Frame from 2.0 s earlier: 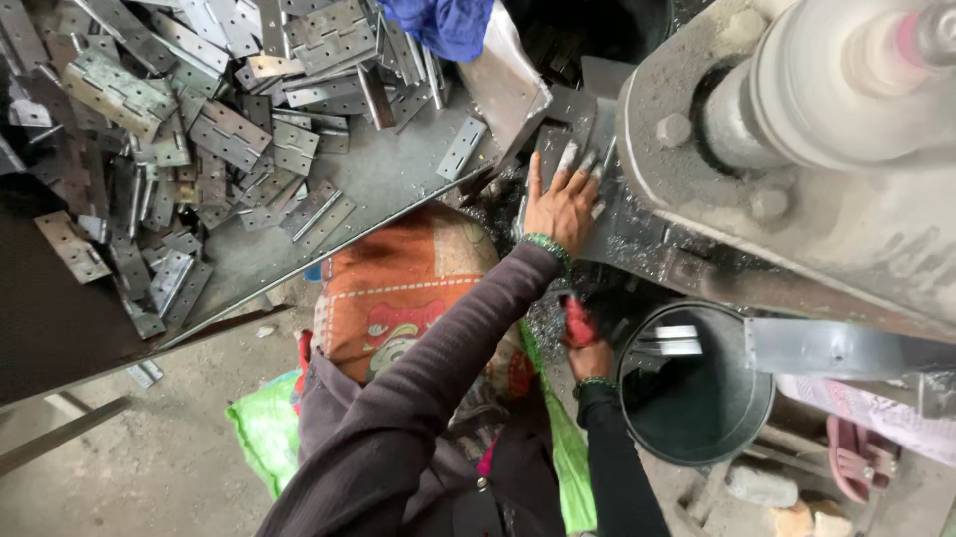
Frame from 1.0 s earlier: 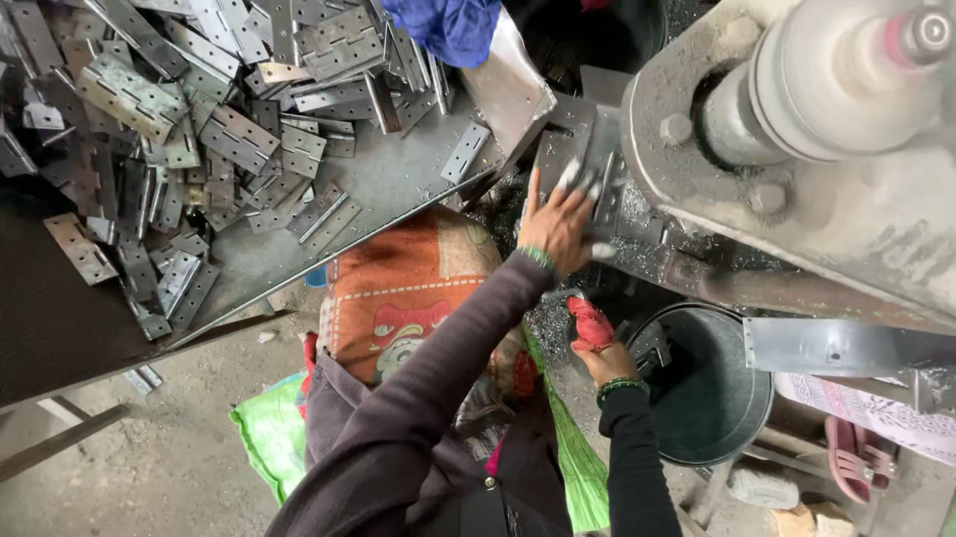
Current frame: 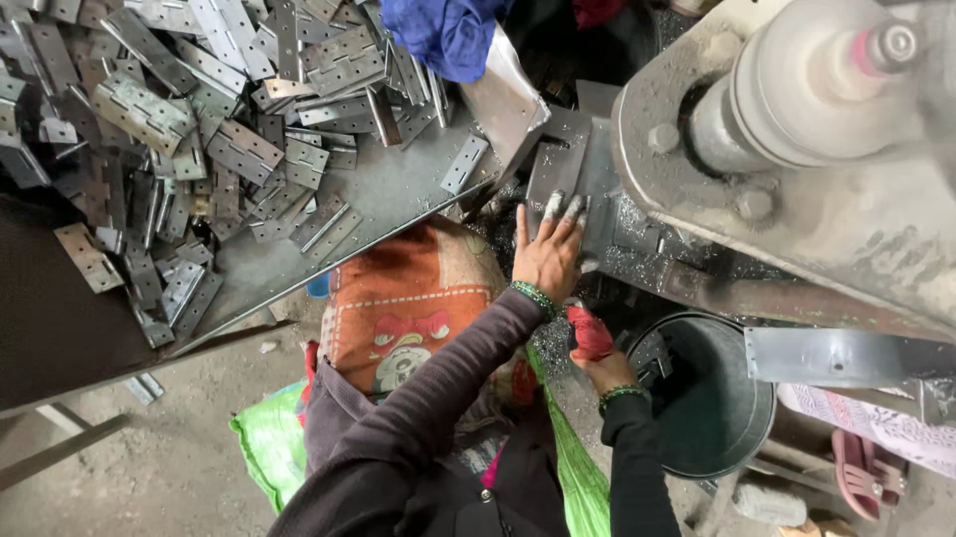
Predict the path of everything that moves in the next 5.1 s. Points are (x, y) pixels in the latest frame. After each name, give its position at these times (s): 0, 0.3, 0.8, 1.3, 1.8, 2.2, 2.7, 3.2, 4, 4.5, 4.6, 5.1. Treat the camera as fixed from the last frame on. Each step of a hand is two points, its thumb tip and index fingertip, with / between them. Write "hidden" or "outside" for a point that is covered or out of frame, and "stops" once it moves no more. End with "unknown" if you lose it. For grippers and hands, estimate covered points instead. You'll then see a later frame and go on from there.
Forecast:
steel hinge: (575, 224) (583, 216) (588, 202) (590, 187) (592, 185) (590, 182) hidden hidden hidden hidden hidden hidden
steel hinge: (326, 228) (326, 228) (326, 228) (326, 228) (326, 228) (326, 228) (326, 228) (326, 228) (345, 219) (350, 215) stops
left hand: (578, 269)/(584, 217) (581, 251)/(586, 205) (591, 237)/(592, 195) (589, 223)/(589, 191) (583, 233)/(587, 195) (593, 229)/(594, 200) (591, 236)/(592, 200) (336, 244)/(312, 203) (359, 225)/(351, 188) (366, 220)/(340, 181) (355, 208)/(342, 191) (358, 202)/(344, 184)
right hand: (568, 356)/(578, 352) (572, 350)/(587, 329) (560, 350)/(571, 339) (557, 350)/(568, 342) (561, 352)/(571, 335) (567, 342)/(576, 318) (572, 339)/(577, 320) (580, 339)/(582, 318) (579, 337)/(596, 320) (576, 338)/(594, 332) (576, 340)/(595, 337) (578, 341)/(593, 346)

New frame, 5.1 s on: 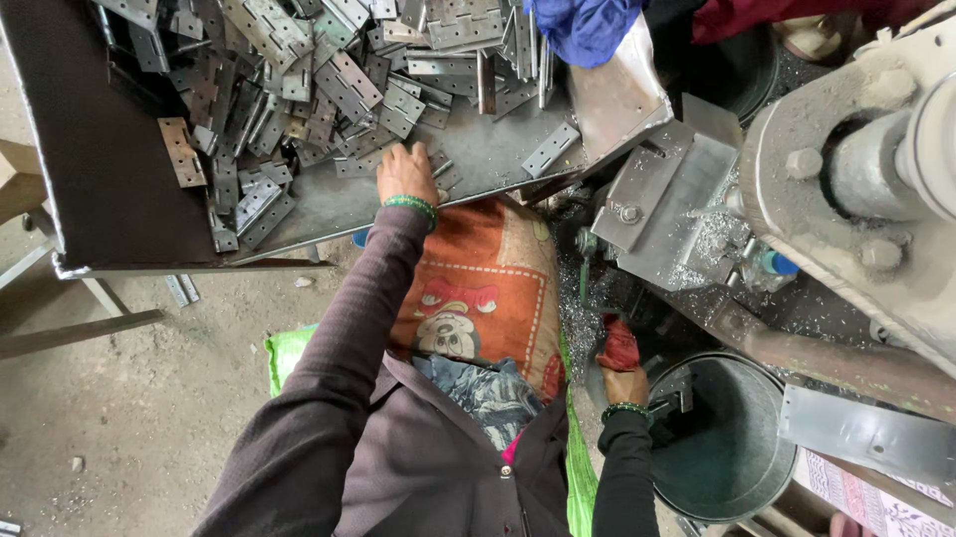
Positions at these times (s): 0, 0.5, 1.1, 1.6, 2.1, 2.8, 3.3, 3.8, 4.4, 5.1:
steel hinge: (430, 169) (463, 157) (655, 254) (664, 226) (670, 215) (679, 192) (679, 186) (670, 210) (675, 246) (666, 233)
left hand: (428, 162)/(420, 141) (464, 171)/(437, 141) (648, 281)/(648, 244) (636, 258)/(653, 225) (654, 257)/(659, 217) (653, 236)/(669, 199) (666, 226)/(674, 191) (657, 277)/(655, 220) (660, 273)/(671, 252) (638, 281)/(646, 232)
right hand: (599, 354)/(612, 364) (596, 352)/(610, 353) (596, 356)/(605, 346) (594, 359)/(610, 349) (582, 367)/(596, 368) (594, 362)/(606, 353) stops

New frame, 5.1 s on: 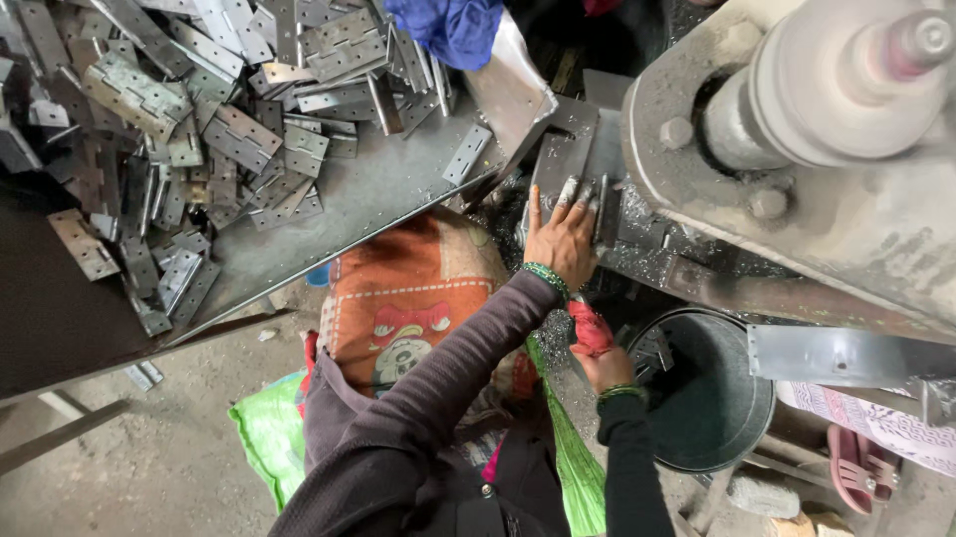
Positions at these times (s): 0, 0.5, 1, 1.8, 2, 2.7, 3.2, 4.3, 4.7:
steel hinge: (599, 209) (598, 210) (598, 200) (601, 188) (602, 190) (608, 168) (610, 152) hidden hidden
left hand: (591, 257)/(587, 208) (583, 256)/(588, 221) (584, 242)/(592, 203) (582, 243)/(590, 204) (583, 245)/(595, 208) (596, 227)/(597, 193) (597, 220)/(602, 187) (335, 149)/(345, 112) (337, 151)/(329, 114)
right hand: (570, 344)/(581, 335) (569, 348)/(574, 347) (564, 346)/(577, 340) (572, 339)/(579, 320) (575, 338)/(582, 312) (569, 343)/(574, 316) (570, 334)/(575, 306) (583, 331)/(596, 317) (580, 330)/(594, 318)

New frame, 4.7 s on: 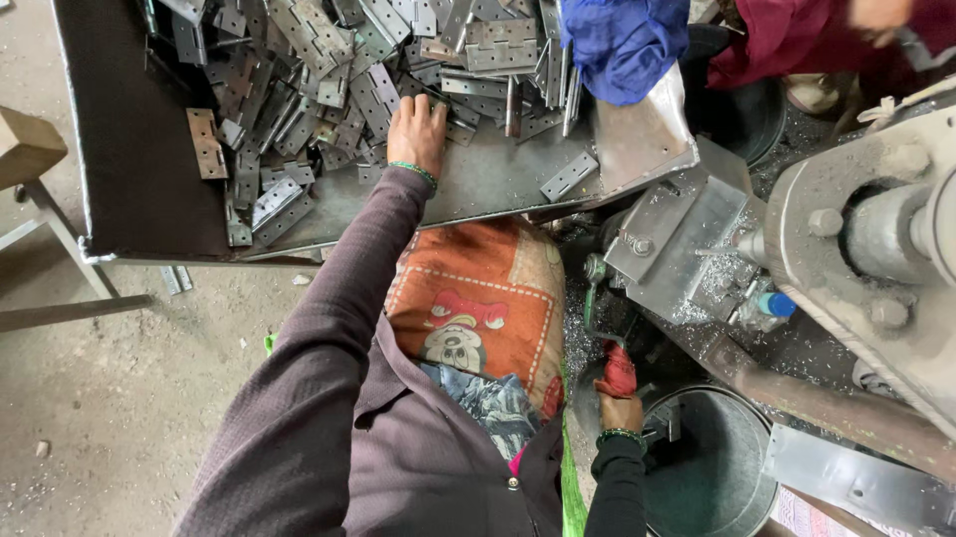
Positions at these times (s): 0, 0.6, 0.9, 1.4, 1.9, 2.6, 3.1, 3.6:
steel hinge: hidden hidden hidden hidden (372, 161) (376, 155) (430, 170) (651, 283)
greenish steel hinge: (426, 116) (432, 156) (441, 156) stops
brownish steel hinge: (376, 98) (376, 98) (376, 98) (398, 137) (406, 133) stops
left hand: (440, 133)/(445, 98) (439, 181)/(439, 165) (410, 153)/(364, 125) (410, 161)/(348, 125) (422, 163)/(376, 149) (413, 160)/(376, 145) (447, 165)/(428, 160) (630, 332)/(662, 309)
right hand: (593, 375)/(609, 368) (593, 373)/(607, 366) (593, 374)/(608, 364) (593, 374)/(612, 365) (594, 376)/(609, 372) (596, 378)/(610, 375) (591, 373)/(604, 364) (582, 372)/(592, 359)

